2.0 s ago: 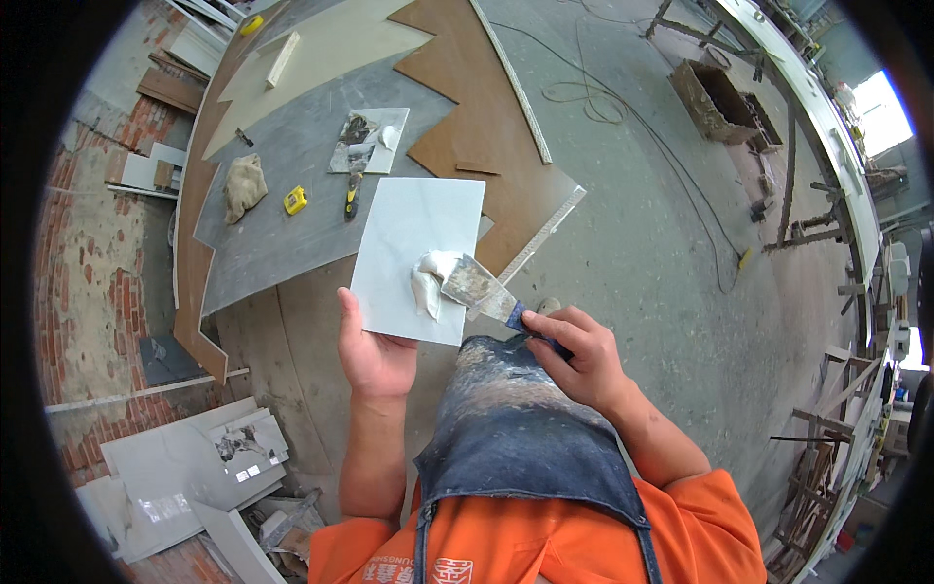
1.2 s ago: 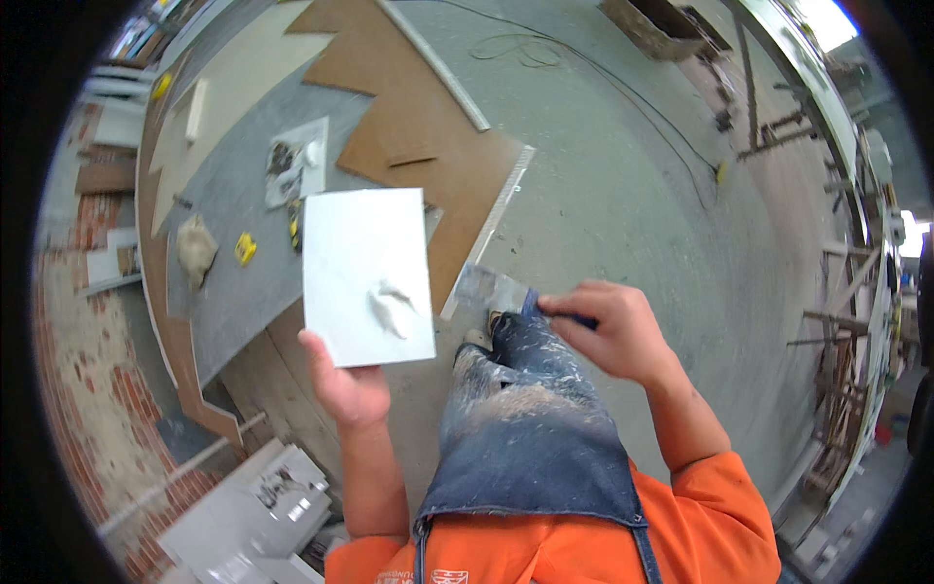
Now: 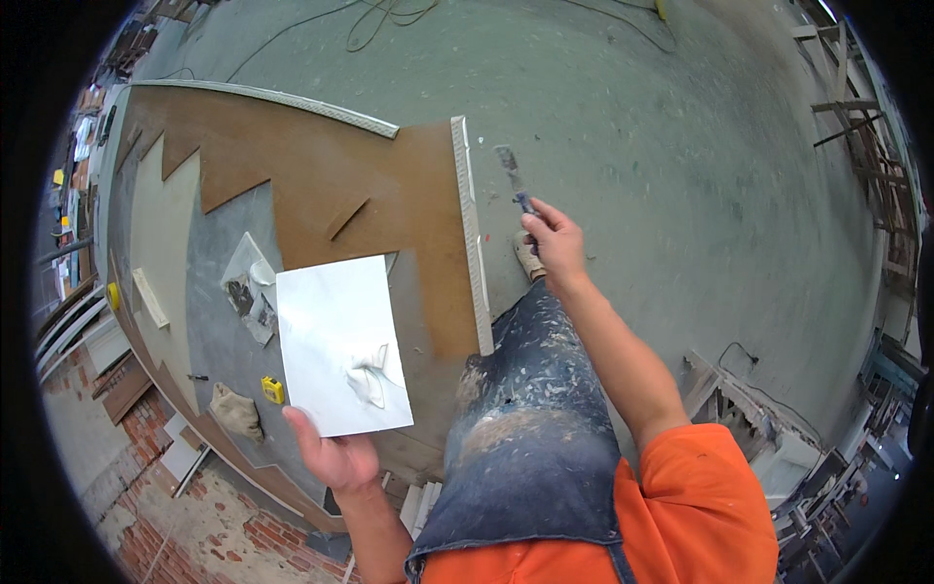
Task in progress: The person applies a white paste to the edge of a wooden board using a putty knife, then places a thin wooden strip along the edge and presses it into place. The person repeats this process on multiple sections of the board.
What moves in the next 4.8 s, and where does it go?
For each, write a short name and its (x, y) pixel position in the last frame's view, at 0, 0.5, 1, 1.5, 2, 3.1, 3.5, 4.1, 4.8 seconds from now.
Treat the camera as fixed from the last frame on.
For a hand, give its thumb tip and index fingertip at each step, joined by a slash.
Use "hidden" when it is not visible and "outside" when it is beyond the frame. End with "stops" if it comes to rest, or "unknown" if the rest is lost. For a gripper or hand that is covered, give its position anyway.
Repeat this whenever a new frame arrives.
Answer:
white tile palette with paste: (343, 346) (361, 342) (347, 350) (350, 366) (362, 370) (394, 369) (411, 367) (381, 367) (366, 376)
blue-handled putty knife: (518, 190) (478, 369) (527, 257) (511, 252) (558, 369) (548, 396) (522, 423) (533, 321) (556, 362)
left hand: (282, 411)/(307, 365) (290, 409)/(317, 360) (285, 419)/(306, 370) (289, 433)/(310, 387) (295, 436)/(319, 386) (317, 423)/(345, 382) (329, 425)/(358, 378) (308, 425)/(331, 379) (298, 426)/(326, 386)
right hand: (525, 218)/(528, 202) (530, 395)/(512, 361) (544, 276)/(530, 258) (522, 282)/(520, 261) (560, 363)/(551, 341) (567, 425)/(566, 396) (559, 447)/(553, 426) (546, 354)/(543, 330) (562, 406)/(565, 376)

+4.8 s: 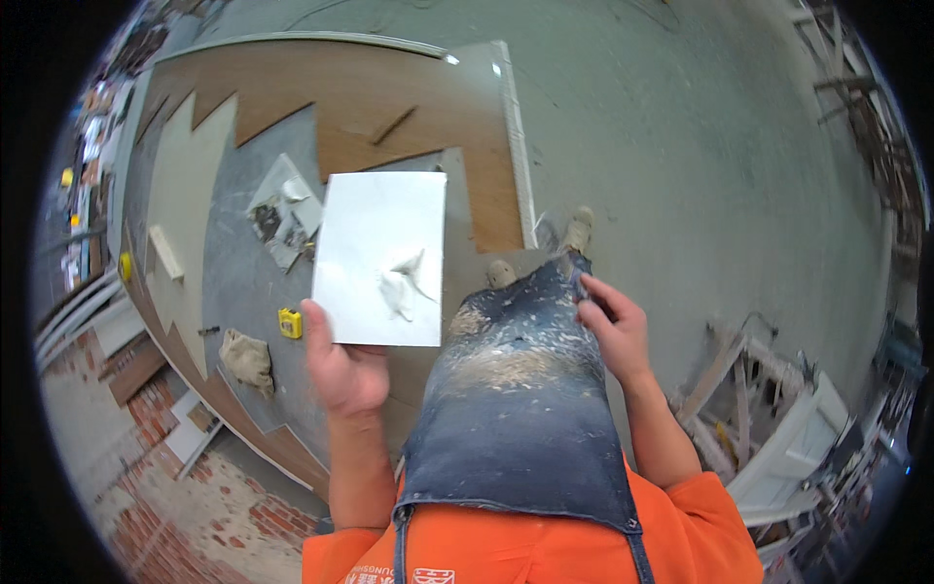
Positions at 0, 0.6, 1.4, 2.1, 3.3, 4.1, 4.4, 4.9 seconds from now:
white tile palette with paste: (379, 258) (288, 350) (264, 297) (623, 9) outside (227, 164) (197, 185) (197, 185)
blue-handled putty knife: (569, 267) (397, 344) (450, 303) (718, 67) outside outside (226, 45) (219, 154)
brown zigzag board with square end: (372, 95) (372, 95) (372, 95) (372, 95) (372, 95) (372, 95) (372, 95) (310, 103)
left hand: (302, 304)/(337, 272) (283, 405)/(289, 363) (267, 393)/(267, 335) (538, 74)/(539, 58) (332, 27)/(329, 25) (241, 183)/(245, 182) (230, 175)/(237, 172) (295, 46)/(292, 65)
right hand: (579, 313)/(579, 283) (451, 356)/(409, 351) (511, 295)/(473, 303) (753, 81)/(718, 74) outside outside (249, 26)/(251, 27) (235, 98)/(235, 108)

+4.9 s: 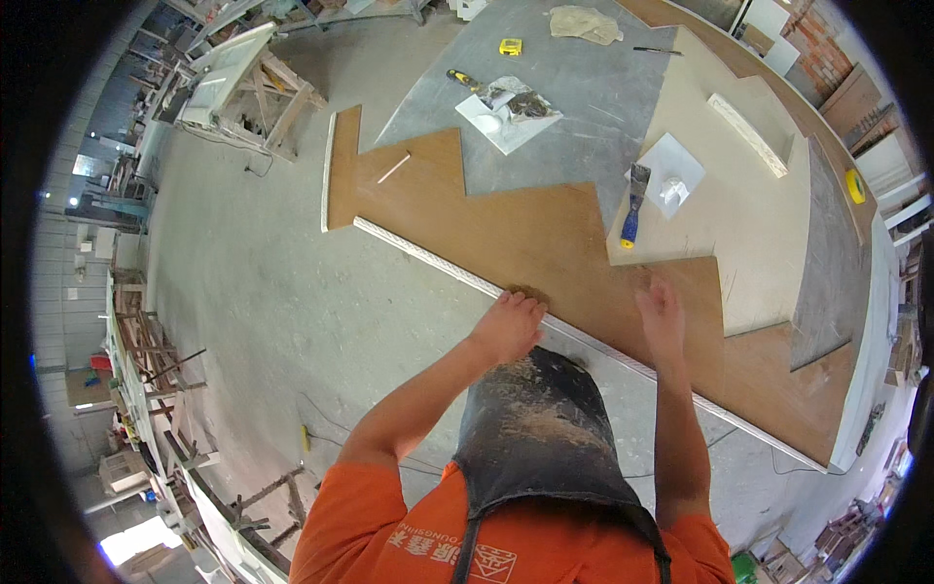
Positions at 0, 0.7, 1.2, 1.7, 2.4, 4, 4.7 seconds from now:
brown zigzag board with square end: (518, 248) (552, 263) (562, 275) (558, 267) (567, 264) stops
brown zigzag board with pointed end: (781, 387) (781, 387) (781, 387) (781, 387) (781, 387) (801, 396) (778, 389)
left hand: (539, 332)/(542, 304) (452, 267)/(458, 272) (435, 245)/(443, 251) (431, 247)/(442, 251) (669, 359)/(670, 345) (706, 386)/(705, 382) (726, 405)/(726, 404)
right hand: (643, 294)/(651, 287) (625, 378)/(614, 382) (643, 359)/(635, 369) (640, 359)/(634, 365) (676, 460)/(670, 453) (798, 448)/(792, 454) (803, 452)/(800, 451)

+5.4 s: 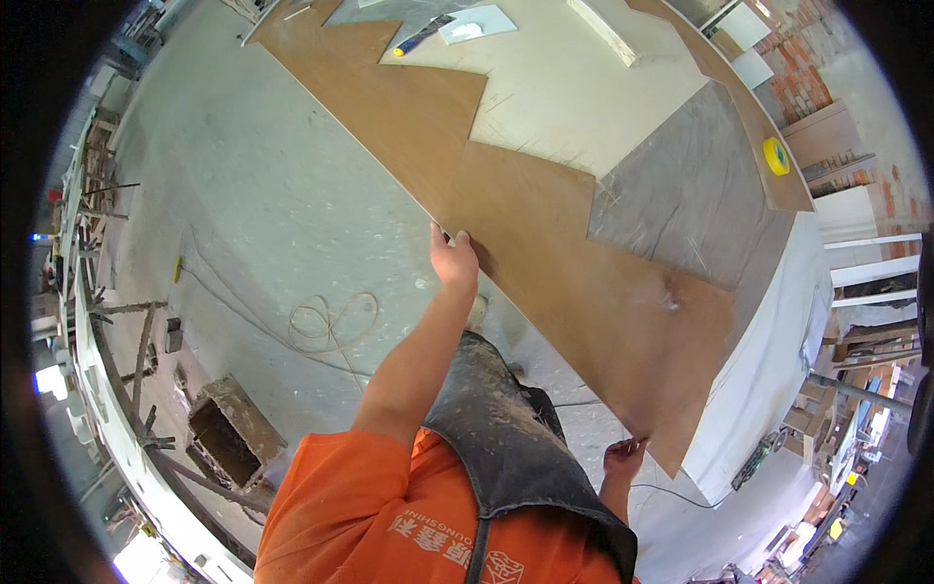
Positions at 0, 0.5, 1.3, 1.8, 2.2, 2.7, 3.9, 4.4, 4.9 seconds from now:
brown zigzag board with pointed end: (598, 292) (601, 286) (593, 292) (631, 307) (683, 387) (654, 455) stops
left hand: (464, 234)/(439, 218) (466, 240)/(452, 228) (451, 230)/(457, 234) (440, 215)/(447, 217) (458, 225)/(457, 214) (533, 263)/(521, 255) outside outside outside
right hand: (651, 440)/(639, 441) (648, 441)/(638, 438) (641, 444)/(637, 438) (628, 422)/(620, 419) (577, 423)/(569, 421) (477, 491)/(473, 486) (398, 581)/(379, 575) outside outside

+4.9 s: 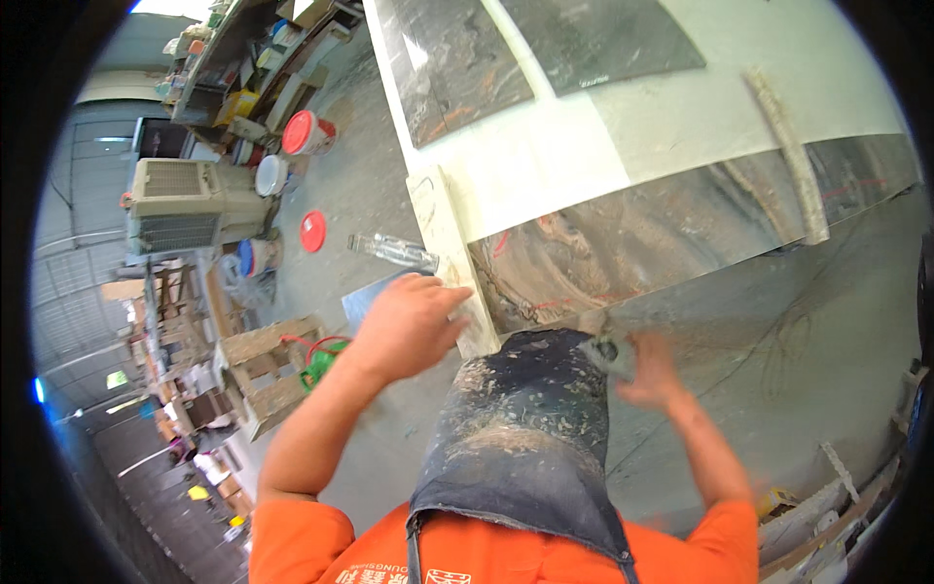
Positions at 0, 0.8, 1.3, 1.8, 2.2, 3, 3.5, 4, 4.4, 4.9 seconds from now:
metal spring clamp: (610, 355) (497, 388) (526, 415) (517, 390) (516, 378) (649, 533) (628, 554) outside stops
metal spring clamp: (394, 251) (440, 255) (436, 249) (338, 180) (486, 352) (660, 531) (641, 559) outside stops
pale L-shaped stone bracket: (451, 260) (451, 260) (451, 260) (451, 260) (459, 242) (739, 370) (814, 413) (667, 574) (651, 573) (648, 579)
left hand: (453, 317)/(452, 292) (402, 264)/(407, 245) (397, 257)/(400, 243) (342, 229)/(355, 217) (450, 345)/(472, 311) (628, 299)/(596, 266) (774, 474)/(791, 451) outside outside outside
right hand: (615, 379)/(626, 332) (452, 415)/(495, 372) (465, 431)/(506, 397) (442, 420)/(501, 379) (453, 438)/(501, 380) (641, 551)/(646, 533) (633, 573)/(623, 562) outside outside outside

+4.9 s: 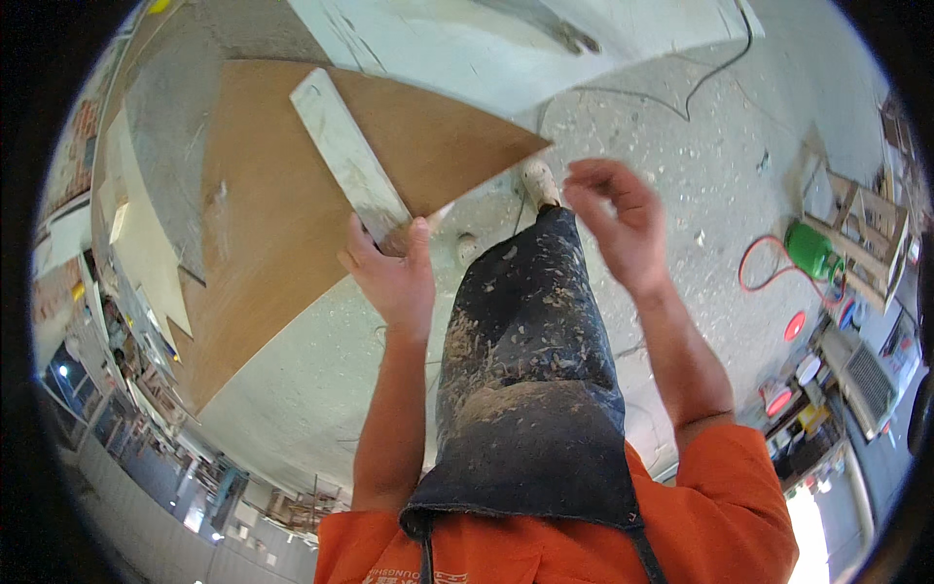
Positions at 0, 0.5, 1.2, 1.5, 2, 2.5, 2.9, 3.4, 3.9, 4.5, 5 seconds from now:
metal spring clamp: (547, 20) (547, 20) (547, 20) (547, 20) (547, 20) (547, 20) outside (494, 233) (444, 234) (443, 232) (464, 223)
pale L-shaped stone bracket: (352, 161) (345, 172) (339, 175) (339, 178) (339, 178) (361, 174) (367, 171) (343, 173) (334, 178) (334, 179) (345, 173)
left hand: (420, 228)/(360, 214) (400, 259)/(361, 217) (393, 258)/(351, 220) (392, 277)/(383, 271) (384, 269)/(376, 252) (397, 261)/(388, 256) (403, 258)/(394, 257) (387, 267)/(382, 258) (377, 270)/(381, 257) (376, 271)/(379, 264) (386, 268)/(384, 260)
right hand: (563, 194)/(566, 170) (420, 250)/(416, 221) (423, 231)/(428, 212) (421, 216)/(430, 223) (429, 221)/(430, 230) (569, 86)/(579, 5) (613, 50)/outside (522, 231)/(514, 187) (483, 215)/(467, 179) (477, 211)/(467, 191) (513, 234)/(513, 198)

